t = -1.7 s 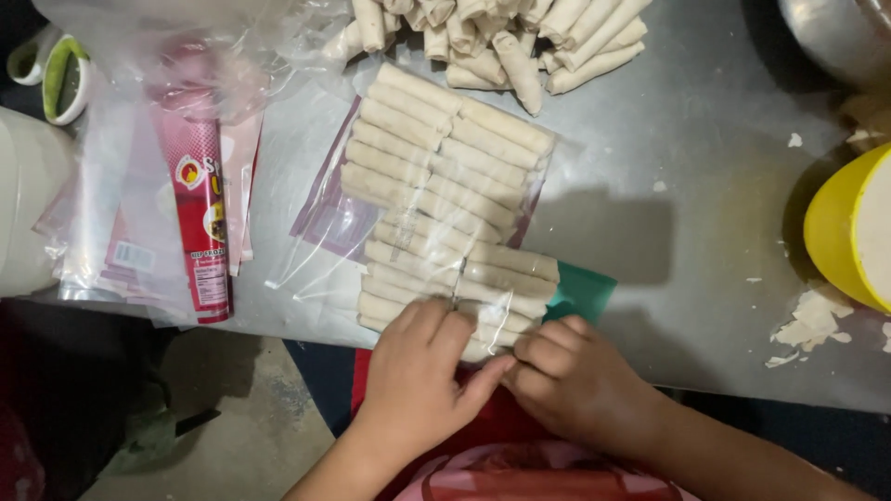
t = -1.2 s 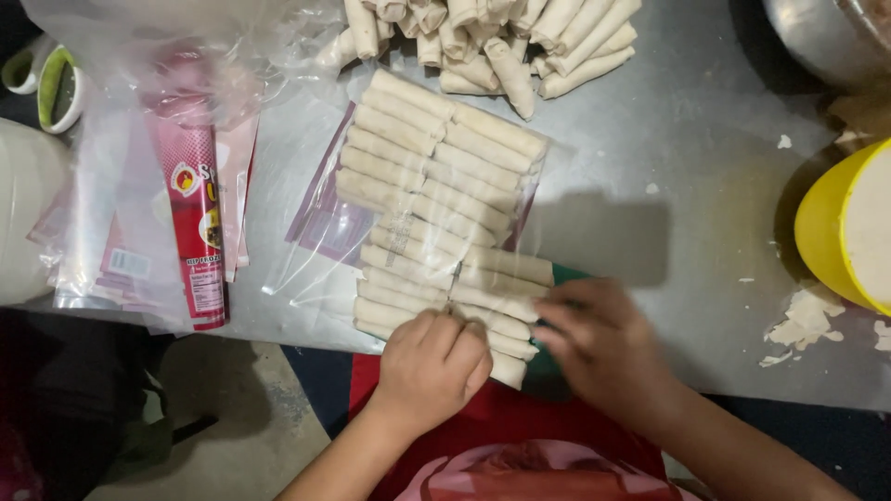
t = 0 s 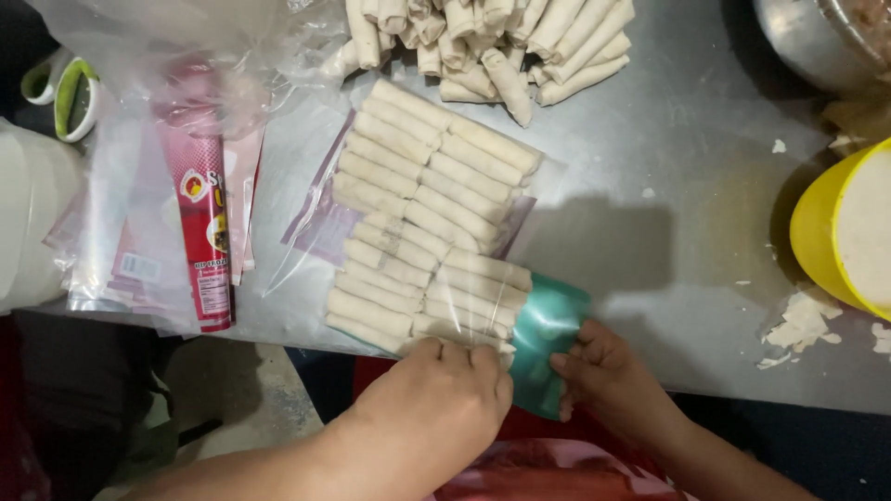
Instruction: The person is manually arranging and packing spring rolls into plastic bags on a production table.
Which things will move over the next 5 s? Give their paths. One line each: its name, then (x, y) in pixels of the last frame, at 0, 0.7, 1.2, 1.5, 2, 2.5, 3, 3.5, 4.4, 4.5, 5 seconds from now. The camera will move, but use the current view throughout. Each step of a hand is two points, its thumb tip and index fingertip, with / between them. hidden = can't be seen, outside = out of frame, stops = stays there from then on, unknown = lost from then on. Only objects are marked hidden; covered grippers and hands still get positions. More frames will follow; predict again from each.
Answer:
clear plastic bag of spring rolls: (432, 230) (394, 222) (393, 226) (390, 227) (386, 228) (383, 229) (394, 222) (375, 213) stops
green plastic sheet: (546, 341) (501, 324) (469, 341) (469, 341) (469, 341) (468, 342) (481, 340) (464, 293) (506, 348) (569, 365) (760, 54)
left hand: (470, 377)/(471, 388) (451, 340)/(458, 307) (439, 315)/(447, 313) (442, 316)/(438, 318) (435, 315)/(434, 311) (427, 322)/(440, 314) (424, 337)/(429, 314) (427, 333)/(429, 349) (418, 274)/(422, 219) (407, 279)/(419, 221) (447, 241)/(391, 156)
right hand: (548, 359)/(541, 344) (506, 329)/(491, 316) (549, 311)/(526, 306) (477, 282)/(414, 258) (421, 268)/(469, 294) (490, 352)/(489, 311) (491, 341)/(479, 331) (458, 322)/(453, 328) (575, 372)/(591, 401) (668, 381)/(676, 394) (749, 114)/(728, 124)

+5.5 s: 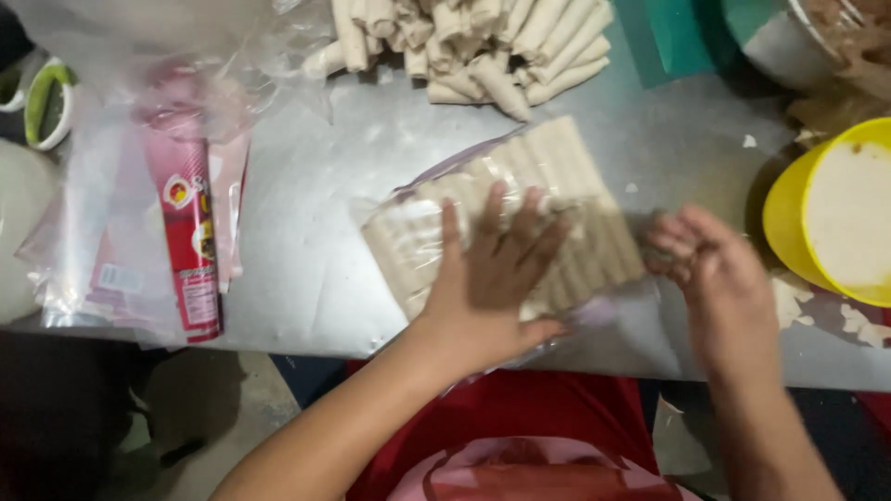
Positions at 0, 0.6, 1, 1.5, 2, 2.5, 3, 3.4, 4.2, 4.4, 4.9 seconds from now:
clear plastic bag of spring rolls: (504, 237) (552, 225) (553, 227) (555, 218) (553, 217) (548, 219) (551, 225) (552, 222) (550, 211) stops
left hand: (579, 321)/(568, 213) (477, 330)/(487, 306) (514, 335)/(520, 320) (550, 304)/(562, 243) (548, 306)/(542, 305) (555, 299)/(544, 298) (457, 352)/(467, 338) (469, 348)/(474, 368) (573, 312)/(540, 261) (551, 297)/(530, 271) (551, 295)/(536, 263)
right hand: (704, 260)/(683, 215) (587, 331)/(595, 319) (561, 366)/(560, 339) (577, 295)/(564, 282) (592, 305)/(573, 298) (586, 314)/(573, 315) (539, 370)/(518, 355) (487, 355)/(473, 349) (587, 295)/(601, 320) (600, 300)/(594, 311) (601, 293)/(601, 293)

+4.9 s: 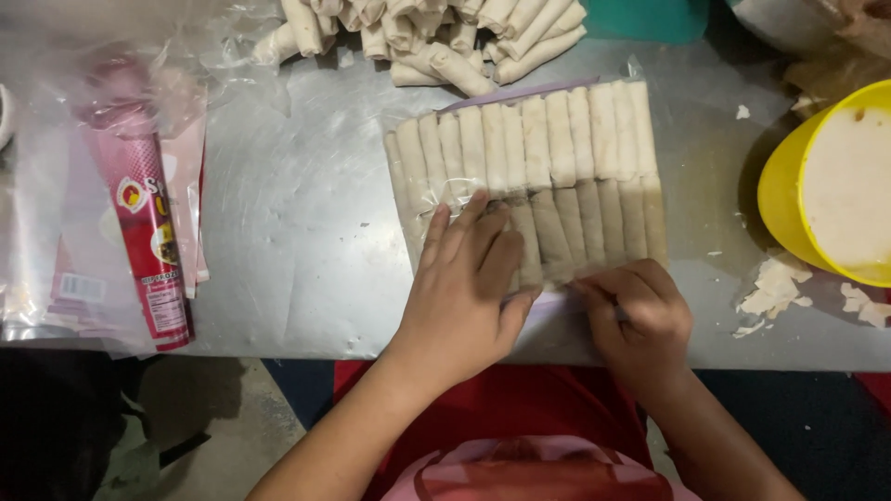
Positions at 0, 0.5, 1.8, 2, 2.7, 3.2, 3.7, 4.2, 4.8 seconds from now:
single spring roll: (551, 239) (554, 241) (556, 249) (575, 279) (623, 354) (564, 313) (570, 288) (549, 249) hidden
left hand: (531, 289)/(514, 256) (531, 286)/(519, 244) (529, 296)/(525, 240) (564, 292)/(534, 234) (522, 298)/(538, 288) (521, 297)/(531, 286) (534, 315)/(534, 325) (535, 301)/(539, 218) (522, 291)/(539, 234)
right hand: (587, 282)/(587, 282) (591, 281)/(591, 276) (581, 283)/(584, 284) (595, 320)/(607, 310) (639, 367)/(639, 330) (589, 362)/(582, 334) (588, 339)/(581, 320) (589, 314)/(576, 315) (555, 308)/(602, 237)

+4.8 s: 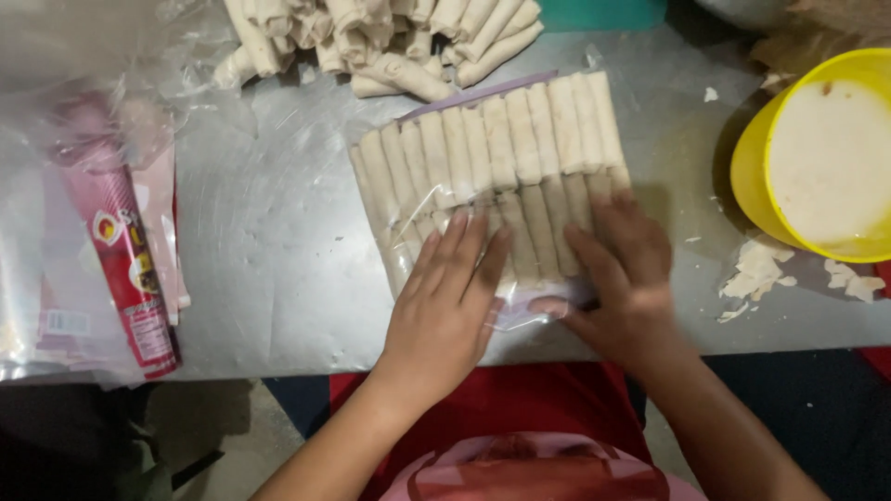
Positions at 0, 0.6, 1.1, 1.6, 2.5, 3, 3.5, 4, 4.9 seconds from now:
clear plastic bag of spring rolls: (497, 199) (495, 195) (503, 204) (529, 262) (563, 230) (540, 167) (512, 236) (516, 239) (503, 238)
left hand: (499, 293)/(507, 236) (464, 296)/(493, 262) (395, 330)/(412, 325) (280, 262)/(308, 298) (294, 265)/(237, 264) (257, 196)/(144, 244) (419, 368)/(402, 371) (420, 363)/(424, 381) (421, 354)/(419, 340)
right hand: (534, 307)/(573, 234) (537, 277)/(582, 227) (685, 258)/(673, 253) (791, 177)/(774, 159) (792, 225)/(797, 185) (799, 139)/(780, 163) (650, 315)/(664, 313) (455, 386)/(447, 377) (449, 364)/(426, 332)

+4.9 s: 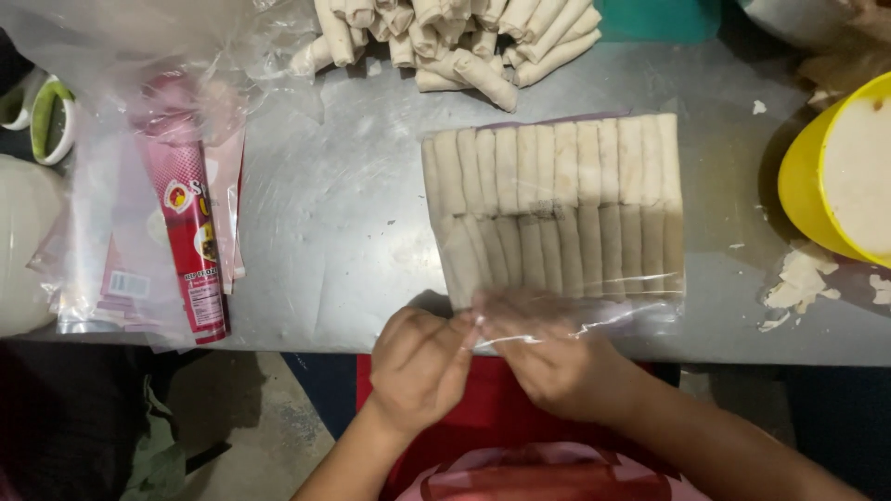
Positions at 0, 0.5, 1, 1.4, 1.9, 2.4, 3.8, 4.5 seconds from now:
clear plastic bag of spring rolls: (554, 225) (554, 229) (554, 229) (554, 229) (549, 229) (545, 226) (524, 224) (542, 225)
left hand: (468, 332)/(468, 318) (465, 340)/(459, 329) (441, 336)/(452, 340) (447, 333)/(448, 338) (438, 338)/(448, 356) (435, 342)/(442, 361) (619, 305)/(653, 211) (541, 281)/(566, 203)
right hand: (490, 348)/(472, 312) (463, 353)/(460, 257) (488, 329)/(471, 298) (502, 373)/(469, 358) (471, 353)/(444, 323) (487, 370)/(439, 341) (644, 327)/(643, 332) (657, 328)/(653, 337)

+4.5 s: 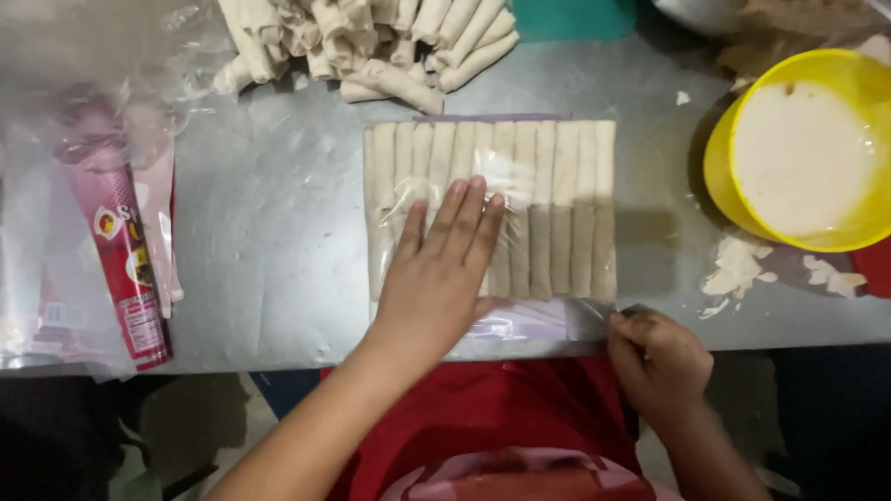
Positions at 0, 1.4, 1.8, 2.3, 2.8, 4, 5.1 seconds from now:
left hand: (492, 282)/(506, 204) (432, 300)/(442, 221) (518, 294)/(430, 165) (551, 288)/(476, 146) (492, 364)/(455, 241) (472, 334)/(462, 263) (424, 368)/(433, 383)
right hand: (614, 323)/(612, 332) (599, 298)/(559, 234) (501, 240)/(533, 146) (474, 202)/(476, 132) (500, 369)/(493, 233) (489, 317)/(475, 275) (402, 316)/(415, 273)

